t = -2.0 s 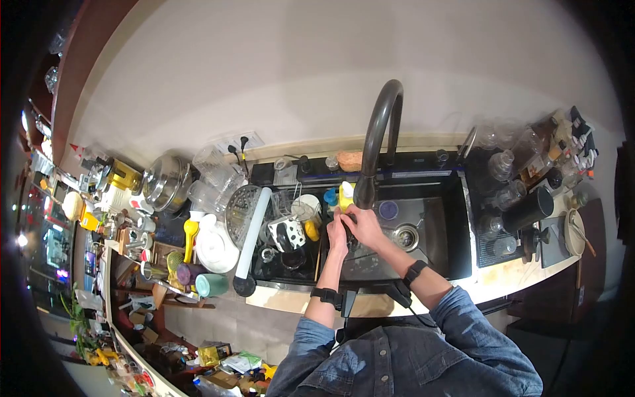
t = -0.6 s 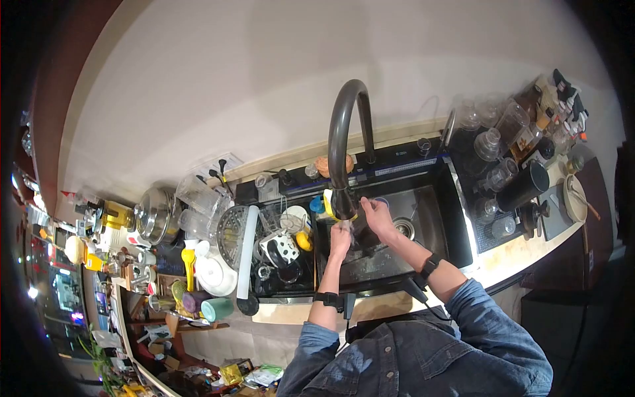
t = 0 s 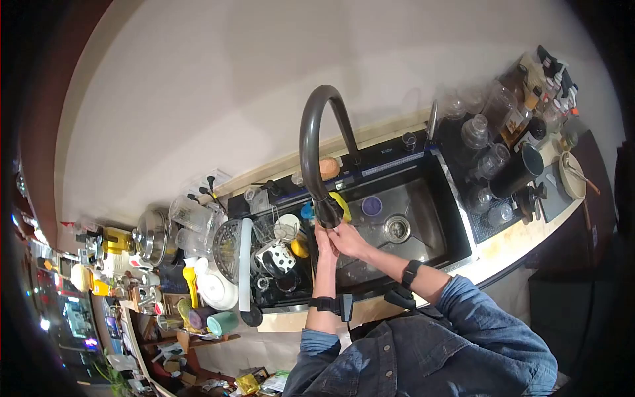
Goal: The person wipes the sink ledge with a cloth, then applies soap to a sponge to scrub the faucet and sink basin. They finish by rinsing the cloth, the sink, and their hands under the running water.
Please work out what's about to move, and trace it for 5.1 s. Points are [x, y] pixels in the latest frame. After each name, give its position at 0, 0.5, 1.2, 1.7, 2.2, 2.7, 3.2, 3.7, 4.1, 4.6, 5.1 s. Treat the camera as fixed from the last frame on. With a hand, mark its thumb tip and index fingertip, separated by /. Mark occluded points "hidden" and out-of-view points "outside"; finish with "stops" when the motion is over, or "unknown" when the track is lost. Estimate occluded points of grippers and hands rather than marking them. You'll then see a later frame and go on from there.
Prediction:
dark grey cloth: hidden hidden hidden [342, 254] [361, 239] [351, 242] [351, 235] [359, 244] [354, 250] [356, 243] [363, 243]
left hand: [324, 218]/[329, 213] [331, 216]/[339, 220] [322, 238]/[332, 249] [322, 228]/[325, 234] [345, 210]/[350, 220] [346, 217]/[347, 223] [340, 219]/[344, 217] [352, 215]/[356, 217] [346, 222]/[343, 229] stops
right hand: [331, 231]/[330, 229] [339, 227]/[337, 223] [333, 240]/[329, 240] [350, 232]/[353, 241] [371, 226]/[374, 225] [347, 254]/[353, 242] [357, 249]/[360, 229] [354, 238]/[348, 244] [349, 252]/[356, 246] [348, 204]/[341, 191] [342, 187]/[336, 175]

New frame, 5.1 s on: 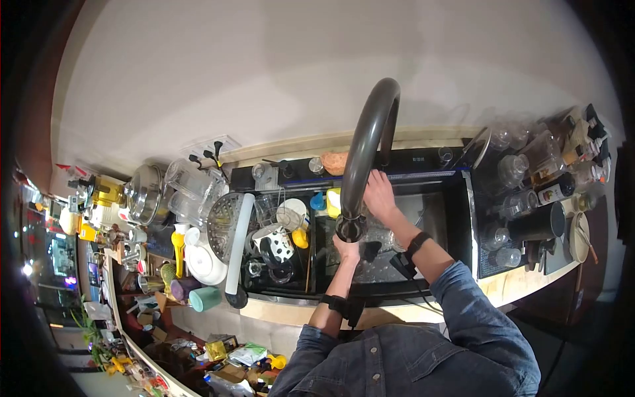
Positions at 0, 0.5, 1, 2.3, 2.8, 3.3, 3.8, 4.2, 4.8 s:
dark grey cloth: [369, 250] [369, 250] [367, 238] [375, 259] [421, 159] [380, 189] [433, 172] [388, 176] [387, 185]
left hand: [355, 224]/[353, 228] [352, 220]/[351, 230] [360, 224]/[363, 234] [370, 232]/[374, 241] [347, 242]/[355, 246] [358, 251]/[364, 255] [342, 252]/[347, 257] [358, 250]/[362, 254] [347, 254]/[350, 253]
right hand: [364, 188]/[361, 173] [360, 212]/[363, 205] [358, 264]/[367, 256] [369, 269]/[380, 259] [424, 175]/[428, 155] [394, 209]/[389, 196] [429, 188]/[435, 169] [397, 196]/[391, 179] [387, 199]/[380, 181]

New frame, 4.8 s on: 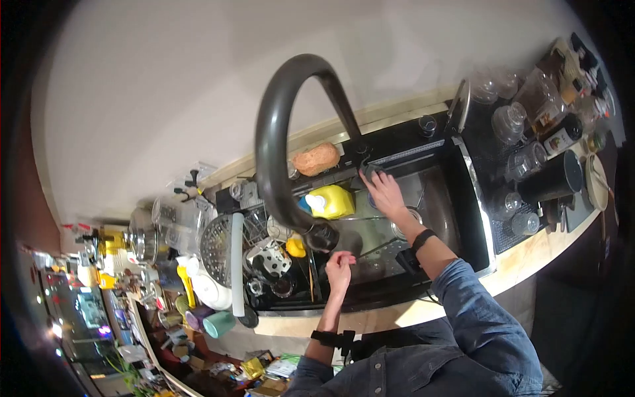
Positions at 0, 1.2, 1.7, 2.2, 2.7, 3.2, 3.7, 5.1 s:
dark grey cloth: [371, 173] [408, 170] [441, 156] [451, 152] [376, 172] [362, 229] [347, 223] [324, 234]
yellow dish soap pump bottle: [331, 202] [342, 203] [340, 202] [341, 203] [331, 203] [334, 242] [324, 260] [311, 273]
left hand: [346, 255]/[349, 253] [322, 199]/[311, 189] [323, 200]/[314, 190] [321, 199]/[317, 196] [324, 200]/[318, 203] [337, 240]/[326, 236] [331, 260]/[317, 251] [328, 283]/[303, 268]
right hand: [375, 188]/[361, 171] [391, 179]/[409, 162] [436, 159]/[442, 156] [448, 150]/[447, 154] [369, 173]/[374, 176] [355, 219]/[360, 211] [348, 232]/[353, 224] [335, 242]/[326, 225]

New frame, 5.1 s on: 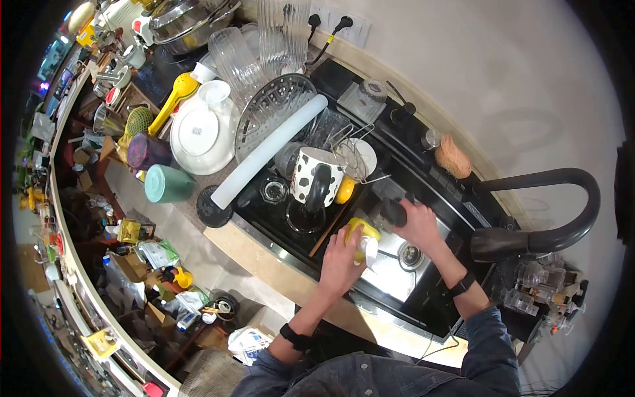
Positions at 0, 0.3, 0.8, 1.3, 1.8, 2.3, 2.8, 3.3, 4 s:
dark grey cloth: [393, 211] [400, 187] [406, 156] [411, 162] [424, 175] [449, 240] [461, 274] [447, 274] [436, 260]
dark gooseneck faucet: [590, 208] [590, 208] [590, 208] [590, 208] [590, 208] [590, 208] [590, 208] [590, 208] [529, 164]
left hand: [363, 260]/[361, 227] [361, 265]/[363, 231] [356, 265]/[356, 234] [358, 266]/[358, 235] [359, 263]/[358, 233] [362, 267]/[359, 233] [366, 265]/[363, 233] [445, 235]/[448, 218] [430, 204]/[452, 189]
right hand: [396, 228]/[404, 207] [401, 209]/[399, 188] [409, 179]/[411, 169] [411, 181]/[412, 173] [422, 194]/[421, 177] [459, 235]/[448, 230] [473, 279]/[465, 270] [456, 279]/[447, 274] [451, 262]/[438, 256]

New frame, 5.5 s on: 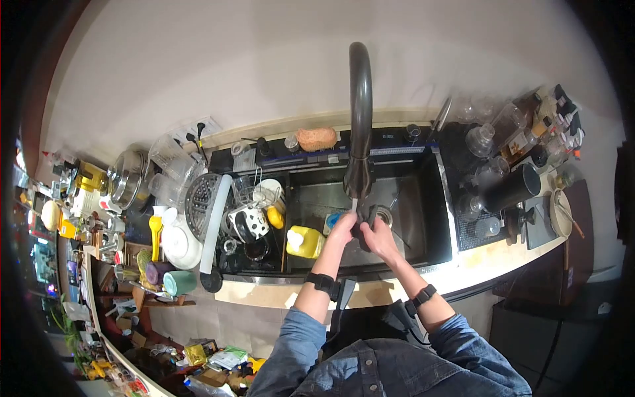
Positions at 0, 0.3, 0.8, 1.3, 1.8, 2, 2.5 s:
dark grey cloth: [365, 225] [375, 214] [367, 208] [363, 197] [357, 219] [361, 213] [384, 202]
left hand: [355, 211]/[363, 210] [352, 202]/[352, 206] [360, 196]/[358, 200] [360, 191]/[362, 197] [336, 182]/[349, 190] [351, 184]/[357, 192] [355, 208]/[351, 202]
right hand: [365, 222]/[368, 218] [378, 211]/[383, 204] [365, 200]/[375, 195] [358, 196]/[363, 188] [350, 202]/[355, 198] [355, 185]/[361, 183] [408, 157]/[409, 165]

